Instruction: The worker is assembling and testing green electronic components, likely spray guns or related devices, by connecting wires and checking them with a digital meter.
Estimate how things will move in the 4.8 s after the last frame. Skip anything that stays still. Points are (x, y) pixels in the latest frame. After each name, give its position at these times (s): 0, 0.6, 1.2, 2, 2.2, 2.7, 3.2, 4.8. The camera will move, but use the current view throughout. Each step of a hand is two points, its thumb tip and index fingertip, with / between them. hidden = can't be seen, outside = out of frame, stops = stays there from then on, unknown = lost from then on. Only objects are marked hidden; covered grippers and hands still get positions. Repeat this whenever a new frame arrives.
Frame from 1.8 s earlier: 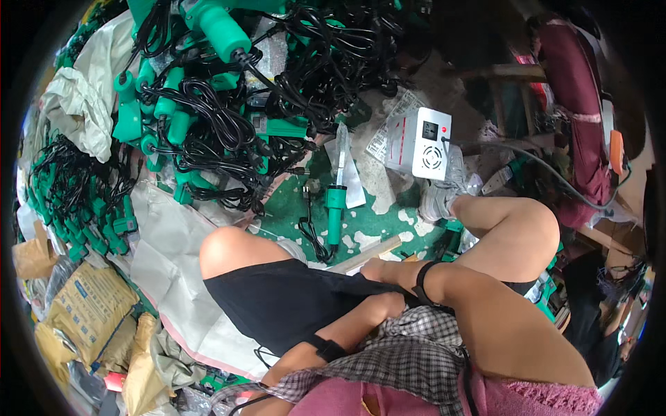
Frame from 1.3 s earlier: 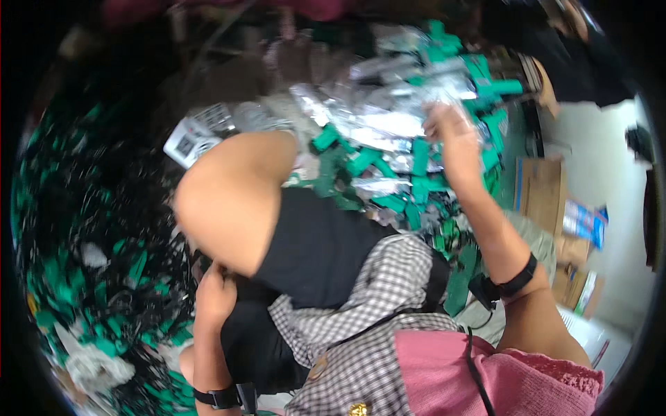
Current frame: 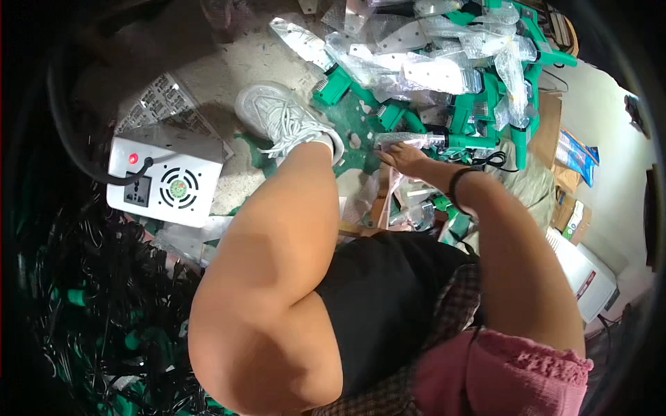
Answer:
green electric knife with bubble-wrapped blade: (231, 269) (231, 269) (231, 269) (231, 269) (225, 271) (222, 259) hidden outside
small wooden stool: (377, 206) (363, 181) (364, 195) hidden hidden hidden hidden hidden
left hand: (296, 268)/(296, 255) (322, 261)/(318, 249) (349, 237)/(345, 227) (231, 327)/(225, 316) (233, 250)/(220, 265) (248, 247)/(252, 254) outside outside
right hand: (397, 166)/(384, 156) (385, 181)/(380, 177) (399, 200)/(399, 194) (506, 101)/(494, 85) (584, 358)/(575, 374) (327, 277)/(305, 264) (335, 362)/(308, 362) unknown

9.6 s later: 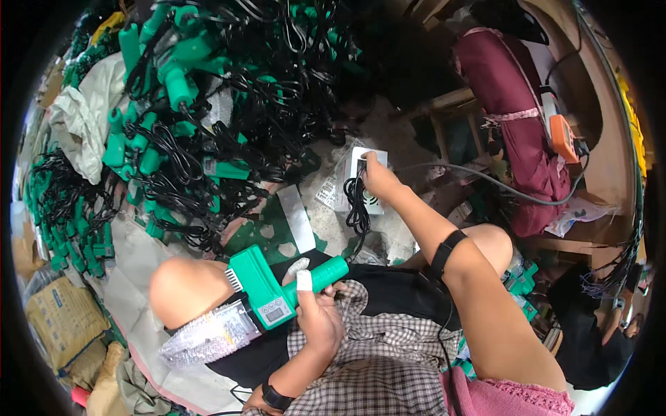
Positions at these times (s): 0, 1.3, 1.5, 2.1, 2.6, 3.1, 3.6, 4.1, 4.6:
green electric knife with bubble-wrapped blade: (258, 289) (282, 280) (286, 284) (283, 291) (284, 292) (286, 295) (276, 308) (284, 293) (282, 293)
orange power meter plugged into white power strip: (563, 137) (563, 137) (563, 137) (551, 131) (532, 140) (521, 210) (490, 226) (493, 248) (493, 248)
white voltage converter box: (364, 179) (387, 204) stops
left hand: (298, 277)/(303, 263) (314, 268)/(329, 259) (318, 270)/(334, 262) (317, 275)/(331, 273) (319, 280)/(332, 275) (322, 286)/(335, 281) (311, 296)/(328, 286) (334, 282)/(337, 271) (331, 292)/(337, 283)
right hand: (365, 175)/(369, 158) (388, 233)/(389, 214) (391, 294)/(390, 296) (555, 155)/(565, 118) (535, 166)/(552, 135) (530, 239)/(546, 204) (508, 251)/(516, 221) (398, 346)/(407, 293) (301, 314)/(294, 276)

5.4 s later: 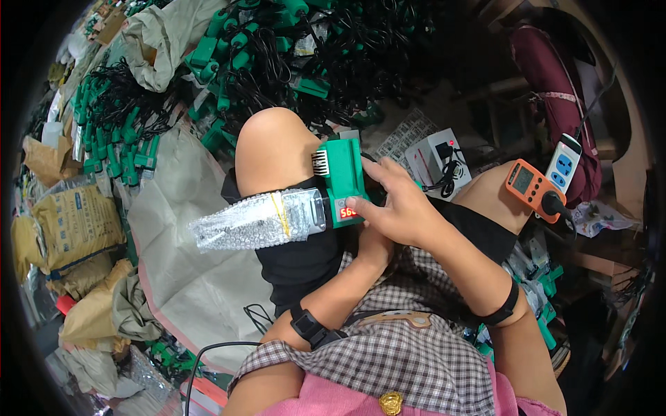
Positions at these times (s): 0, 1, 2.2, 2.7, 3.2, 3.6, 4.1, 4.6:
green electric knife with bubble-wrapped blade: (343, 185) (327, 191) (81, 283) (165, 320) (206, 296) stops
left hand: (390, 204)/(392, 186) (380, 195)/(377, 185) (80, 333)/(85, 330) (154, 324)/(158, 318) (233, 279)/(228, 285) (210, 204)/(207, 195) (244, 128)/(245, 113) (242, 127)/(246, 114)
right hand: (353, 206)/(362, 160) (428, 150)/(436, 145) (329, 140)/(311, 116) (348, 128)/(339, 119) (341, 139)/(335, 123) outside outside outside

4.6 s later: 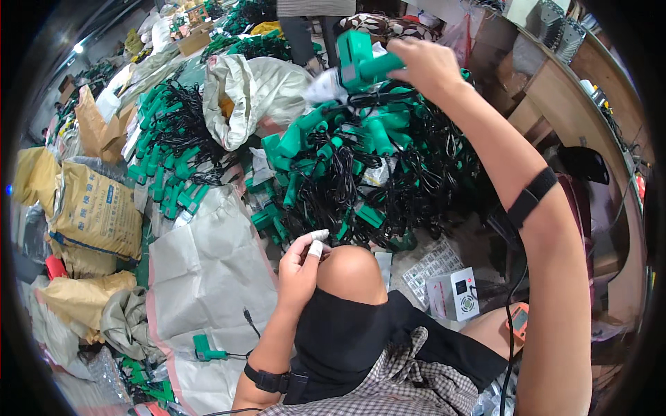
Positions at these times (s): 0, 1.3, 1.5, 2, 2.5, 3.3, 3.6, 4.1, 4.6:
green electric knife with bubble-wrapped blade: (359, 62) (320, 264) (338, 305) (371, 326) (375, 331) (364, 317) (364, 311) (380, 310) (364, 303)
left hand: (320, 246)/(325, 234) (424, 291)/(432, 267) (417, 314)/(421, 295) (430, 326)/(429, 314) (436, 331)/(435, 319) (426, 321)/(425, 310) (424, 321)/(427, 309) (357, 341)/(369, 326) (341, 333)/(356, 315)
right hand: (395, 71)/(397, 47) (456, 282)/(445, 291) (459, 283)/(448, 286) (473, 277)/(470, 279) (462, 282)/(464, 283) (452, 281)/(454, 278) (450, 288)/(455, 288) (437, 306)/(431, 297) (394, 321)/(405, 303)

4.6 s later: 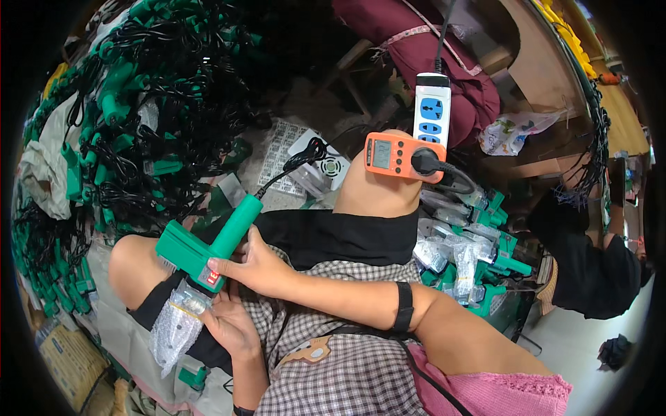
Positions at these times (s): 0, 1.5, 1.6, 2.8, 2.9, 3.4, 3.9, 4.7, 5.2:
green electric knife with bubble-wrapped blade: (195, 258) (202, 249) (203, 250) (229, 231) (217, 253) (142, 307) (126, 380) (149, 363) (172, 367)
orange power meter plugged into white power strip: (406, 156) (406, 156) (406, 156) (406, 156) (406, 156) (406, 156) (392, 109) (362, 88) (344, 75)
left hand: (195, 303)/(199, 273) (206, 294)/(209, 269) (206, 294)/(209, 269) (248, 211)/(252, 193) (245, 217)/(252, 200) (147, 281)/(142, 256) (126, 410)/(128, 410) (149, 369)/(151, 361) (180, 374)/(184, 369)
right hand: (213, 262)/(228, 227) (211, 259)/(225, 219) (210, 259)/(225, 219) (319, 153)/(331, 142) (311, 154)/(321, 144) (285, 149)/(285, 143) (341, 153)/(342, 142) (393, 135)/(390, 125) (363, 78)/(346, 54)

